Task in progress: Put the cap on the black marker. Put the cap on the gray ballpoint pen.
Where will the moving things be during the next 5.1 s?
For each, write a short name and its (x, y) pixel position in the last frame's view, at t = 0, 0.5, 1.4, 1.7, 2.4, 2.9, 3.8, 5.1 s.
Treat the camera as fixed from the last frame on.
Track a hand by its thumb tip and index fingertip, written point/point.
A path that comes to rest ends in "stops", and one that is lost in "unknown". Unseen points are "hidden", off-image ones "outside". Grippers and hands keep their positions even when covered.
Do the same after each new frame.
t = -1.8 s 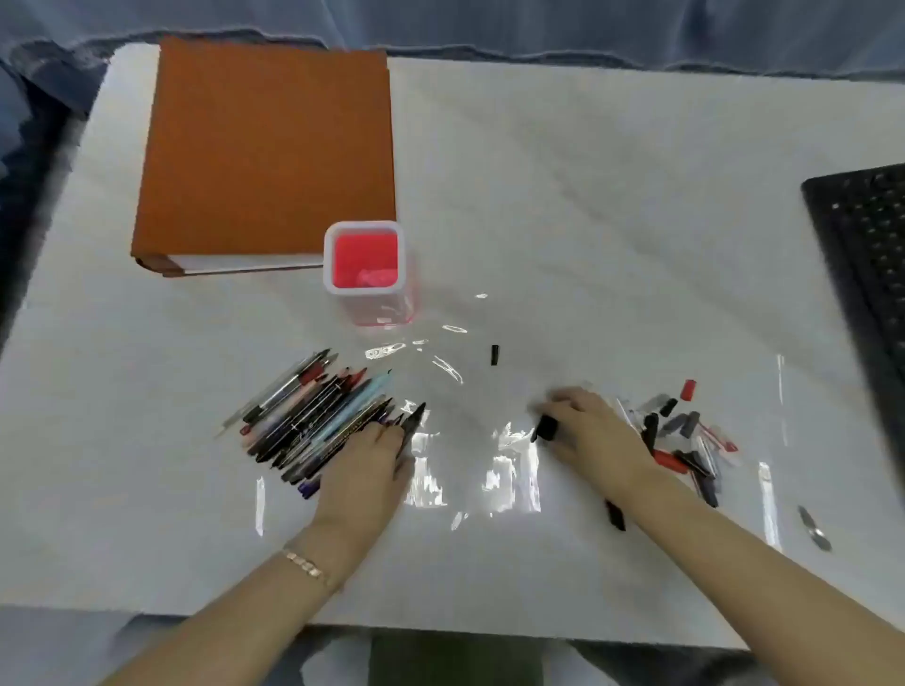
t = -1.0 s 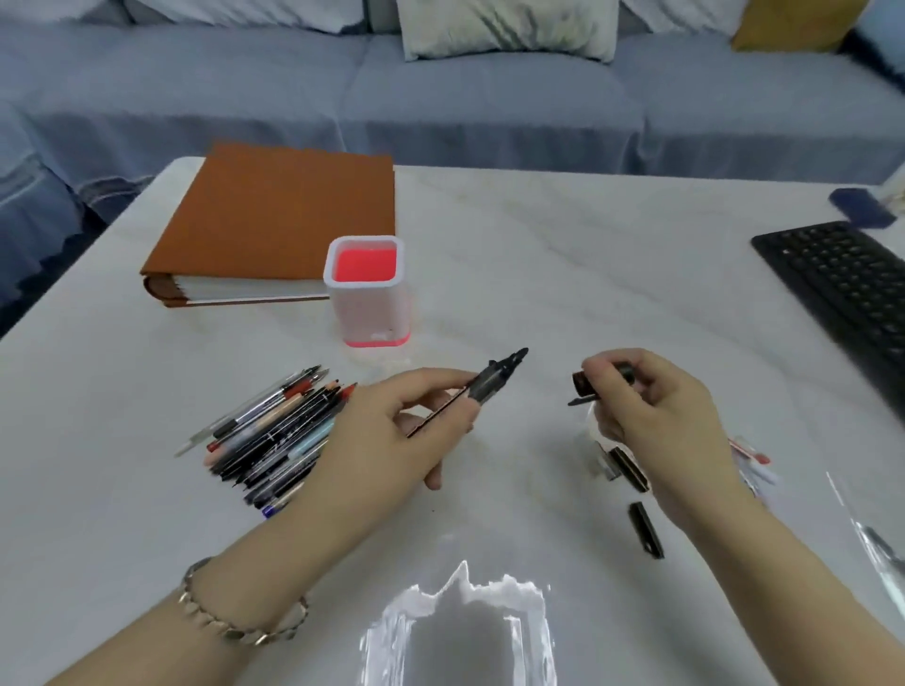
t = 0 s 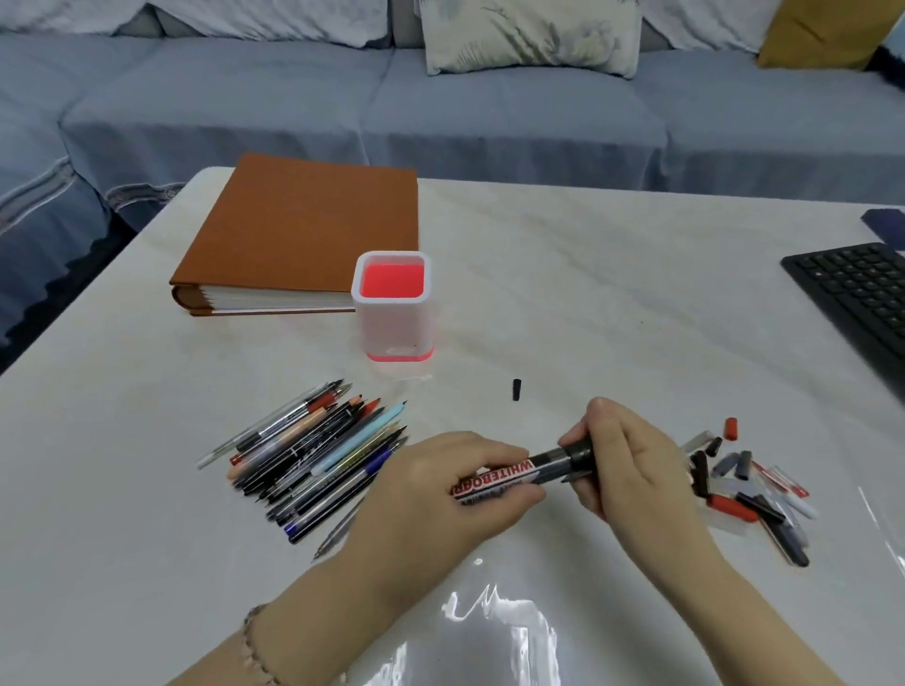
black whiteboard marker: (506, 477) (535, 499) (523, 501) stops
black marker cap: (580, 457) (594, 471) (529, 435) stops
gray ballpoint pen: (339, 529) (339, 529) (477, 476) (517, 482) (510, 487) (444, 439) (482, 452) (534, 470)
gray pen cap: (744, 464) (744, 464) (744, 464) (725, 460) (616, 445) (571, 465) (557, 474) (620, 425)
left hand: (550, 491)/(539, 450) (534, 492)/(536, 507) (459, 487)/(471, 479) (493, 484)/(518, 487) (501, 491)/(518, 487) (419, 418)/(437, 397) (474, 444)/(492, 435) (520, 479)/(523, 470)
right hand: (589, 396)/(568, 454) (541, 463)/(553, 486) (649, 473)/(638, 462) (743, 467)/(716, 455) (624, 447)/(609, 444) (572, 470)/(565, 469) (567, 477)/(557, 468) (620, 421)/(614, 409)

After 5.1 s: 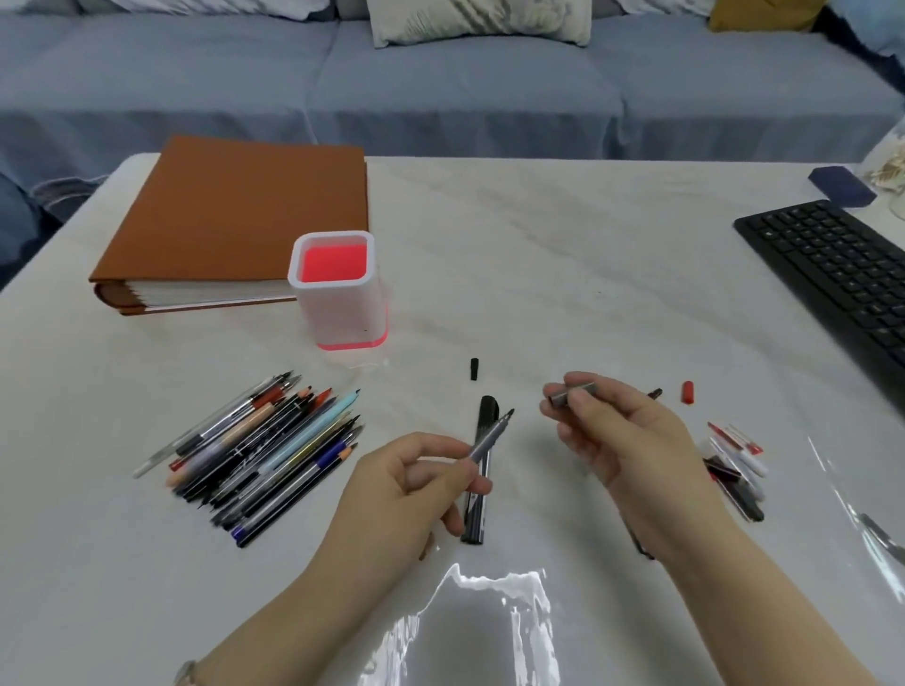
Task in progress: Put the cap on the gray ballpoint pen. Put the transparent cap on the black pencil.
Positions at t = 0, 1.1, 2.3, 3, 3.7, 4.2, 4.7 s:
gray ballpoint pen: (478, 450) (475, 461) (457, 483) stops
gray pen cap: (570, 396) (509, 421) (462, 414) stops
black pencil: (296, 496) (296, 496) (423, 460) (404, 482) (387, 490) (402, 496) (414, 504)
transparent pencil cap: (576, 452) (576, 452) (576, 452) (576, 452) (539, 438) (506, 426) (465, 468)
left hand: (468, 460)/(472, 451) (473, 462)/(463, 474) (434, 455)/(470, 441) (414, 481)/(441, 478) (400, 488)/(425, 483) (420, 491)/(438, 481) (440, 507)/(451, 500)
right hand: (569, 392)/(561, 381) (478, 438)/(494, 391) (634, 471)/(625, 464) (597, 429)/(598, 447) (507, 466)/(504, 434) (505, 423)/(505, 416) (459, 471)/(457, 462)

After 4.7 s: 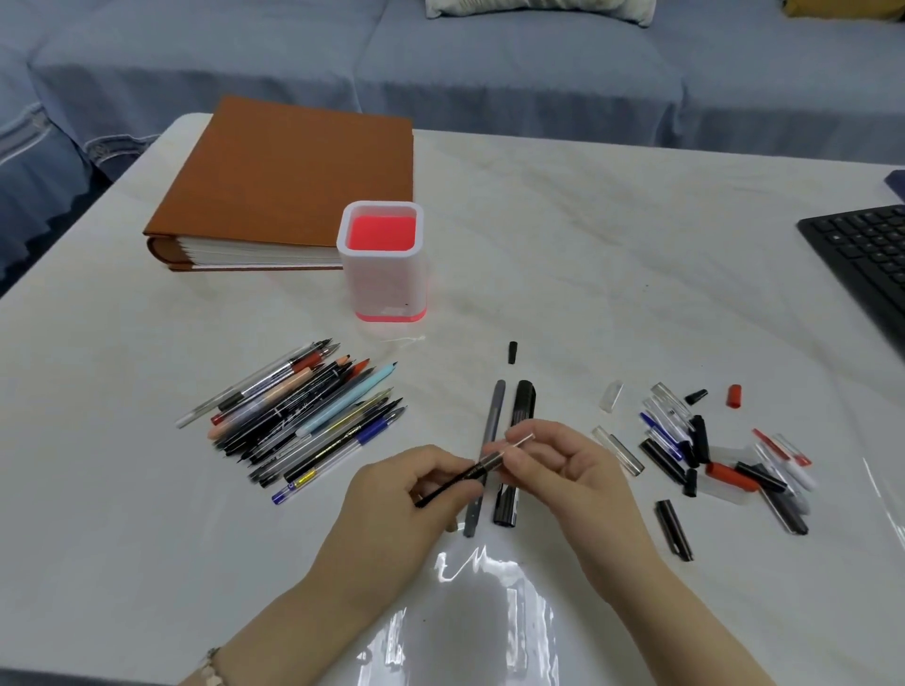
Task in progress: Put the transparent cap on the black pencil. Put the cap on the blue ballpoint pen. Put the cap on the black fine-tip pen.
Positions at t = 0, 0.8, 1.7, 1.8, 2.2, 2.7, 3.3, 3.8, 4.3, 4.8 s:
transparent pencil cap: (509, 448) hidden (495, 417) stops
blue ballpoint pen: (338, 455) (368, 438) (438, 427) (441, 430) (463, 452) (468, 464) (493, 482) (582, 487) (550, 494) (550, 494)
clear cap with blue clip: (659, 429) (659, 429) (650, 397) (634, 394) (573, 420) (534, 437) (560, 437) (630, 412) (544, 417) (544, 417)
black fine-tip pen: (342, 441) (342, 441) (342, 441) (342, 441) (342, 441) (342, 441) (342, 441) (342, 441) (477, 430) (542, 447)
left hand: (478, 485)/(492, 478) (346, 477)/(352, 469) (437, 435)/(452, 424) (440, 436)/(457, 423) (461, 454)/(483, 446) (467, 466)/(493, 455) (484, 490)/(502, 491) (354, 456)/(355, 456) (453, 437)/(466, 443) (506, 446)/(528, 446)
right hand: (501, 451)/(500, 441) (466, 424)/(463, 430) (665, 406)/(651, 418) (647, 391)/(633, 405) (567, 385)/(553, 411) (547, 393)/(528, 424) (527, 419)/(533, 439) (600, 396)/(586, 436) (613, 472)/(606, 462) (761, 469)/(742, 448)

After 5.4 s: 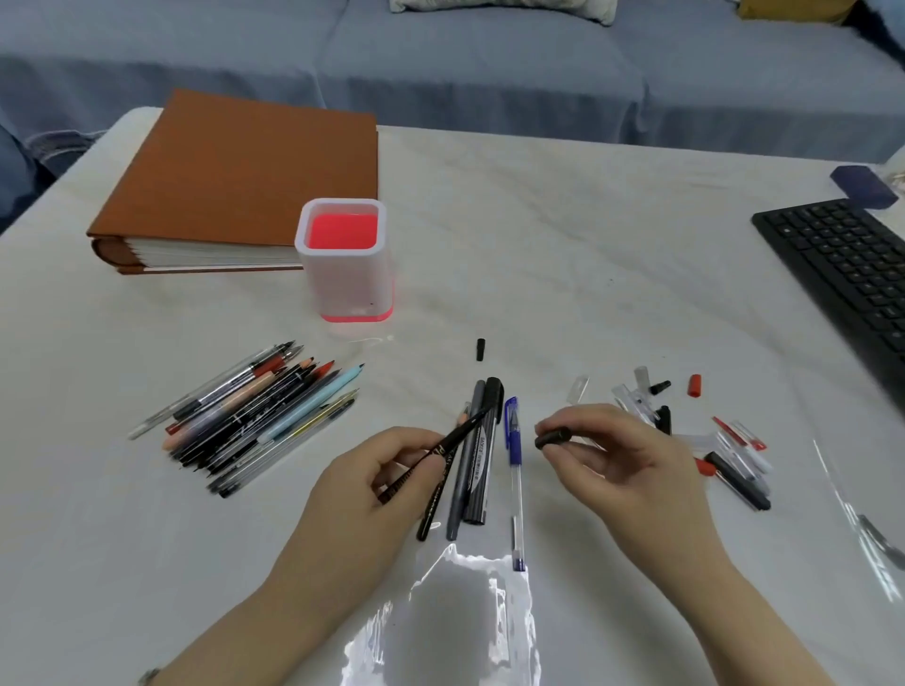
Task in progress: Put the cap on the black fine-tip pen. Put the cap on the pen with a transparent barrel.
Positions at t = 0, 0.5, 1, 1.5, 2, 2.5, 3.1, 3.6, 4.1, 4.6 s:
black fine-tip pen: (434, 454) (430, 468) (449, 469) (452, 476) (537, 476) (499, 474) stops
slim black pen cap: (553, 437) (549, 398) (512, 418) (499, 426) (543, 399) (503, 408) stops
pen with transparent barrel: (287, 448) (287, 448) (287, 448) (287, 448) (287, 448) (350, 437) (398, 424) (437, 449) (457, 452) (474, 465)
clear tapered cap: (577, 389) (577, 389) (577, 389) (577, 389) (577, 389) (577, 389) (567, 398) (540, 399) (521, 421) (530, 436)
left hand: (442, 453)/(472, 438) (447, 470)/(471, 456) (460, 478)/(480, 465) (453, 478)/(461, 505) (282, 472)/(291, 463) (296, 506)/(316, 480) (402, 433)/(418, 431) (453, 460)/(475, 446) (477, 470)/(487, 454) (478, 475)/(498, 465)
right hand: (535, 454)/(535, 437) (550, 396)/(557, 369) (505, 425)/(514, 395) (481, 431)/(502, 402) (527, 418)/(525, 410) (560, 439)/(545, 431) (567, 386)/(551, 396) (554, 385)/(547, 363) (528, 407)/(520, 388) (531, 421)/(520, 417)

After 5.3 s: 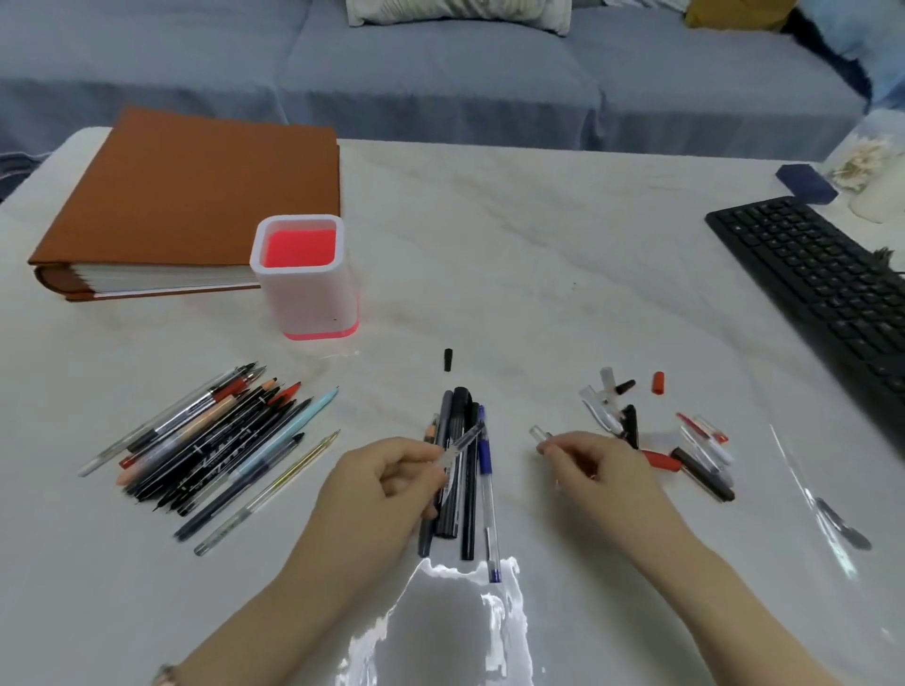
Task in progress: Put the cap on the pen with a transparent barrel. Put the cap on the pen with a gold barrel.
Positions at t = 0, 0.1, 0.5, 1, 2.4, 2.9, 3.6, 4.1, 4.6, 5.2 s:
pen with transparent barrel: (445, 457) (454, 455) (483, 452) (470, 447) (404, 481) (419, 504) (435, 499) stops
frosted translucent pen cap: (608, 382) (608, 382) (609, 379) (580, 389) (486, 433) (495, 424) (463, 409) stops
pen with gold barrel: (267, 492) (267, 492) (267, 492) (267, 492) (267, 492) (267, 492) (355, 452) (393, 462) (405, 484) (426, 496)
long clear cap with clip: (540, 434) (540, 434) (540, 434) (540, 434) hidden hidden hidden (538, 425) (512, 443) (467, 482)
left hand: (446, 467)/(459, 458) (448, 466)/(461, 458) (459, 461)/(475, 451) (462, 457)/(477, 448) (440, 482)/(460, 471) (325, 472)/(332, 477) (348, 459)/(364, 436) (395, 465)/(409, 464) (417, 490)/(425, 471) (431, 502)/(444, 509)
right hand: (548, 446)/(538, 467) (567, 439)/(555, 452) (621, 390)/(609, 396) (570, 387)/(569, 373) (469, 448)/(491, 417) (479, 417)/(489, 388) (532, 432)/(520, 426) (549, 435)/(534, 449) (535, 417)/(517, 432) (464, 466)/(452, 473)

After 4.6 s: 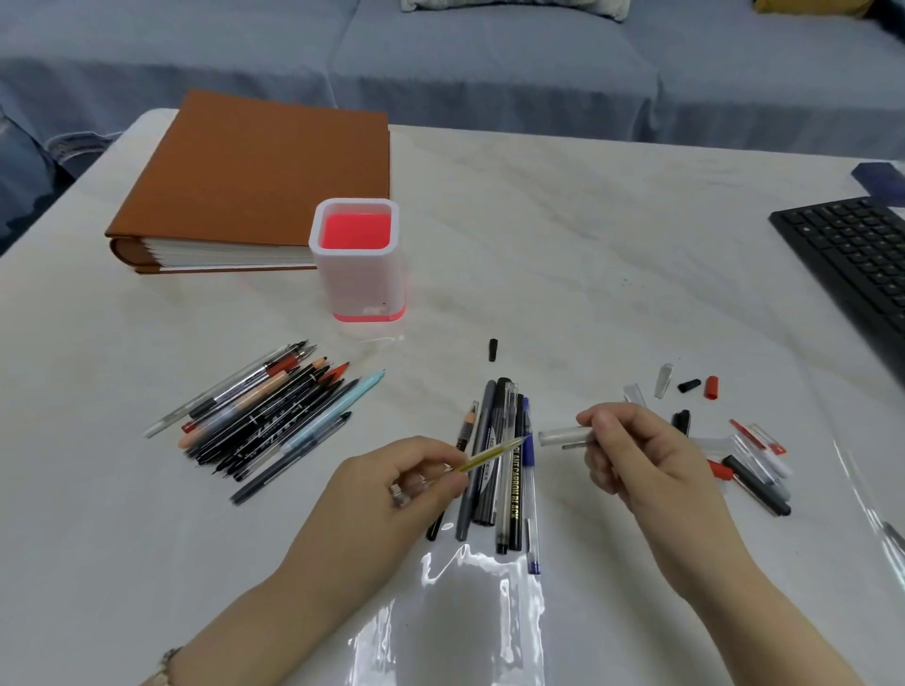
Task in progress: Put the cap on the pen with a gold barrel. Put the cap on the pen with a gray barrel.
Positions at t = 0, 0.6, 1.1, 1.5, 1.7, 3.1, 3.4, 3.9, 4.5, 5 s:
pen with gold barrel: (460, 468) (481, 482) (457, 481) (424, 464) (440, 487) (451, 447) stops
long clear cap with clip: (566, 437) (520, 471) (515, 430) (453, 384) (459, 404) stops
gel pen with gray barrel: (291, 458) (291, 458) (291, 458) (329, 444) (374, 447) (461, 456) (444, 471) (444, 483) (469, 487) (465, 481)
clear gel pen cap: (634, 408) (634, 408) (634, 408) (634, 408) (634, 408) (617, 426) (572, 446) (538, 448) (540, 459) (541, 438)
left hand: (468, 475)/(479, 457) (482, 489)/(497, 496) (335, 461)/(347, 470) (310, 478)/(314, 484) (377, 455)/(389, 439) (461, 460)/(481, 452) (451, 481)/(460, 465) (458, 492)/(474, 477) (467, 500)/(486, 487) (416, 454)/(427, 467)
right hand: (590, 412)/(572, 426) (514, 456)/(505, 462) (487, 424)/(469, 444) (422, 404)/(426, 398) (445, 440)/(454, 440) (599, 429)/(613, 430) (564, 441)/(559, 444) (545, 429)/(532, 439) (518, 442)/(508, 464) (507, 437)/(499, 459)

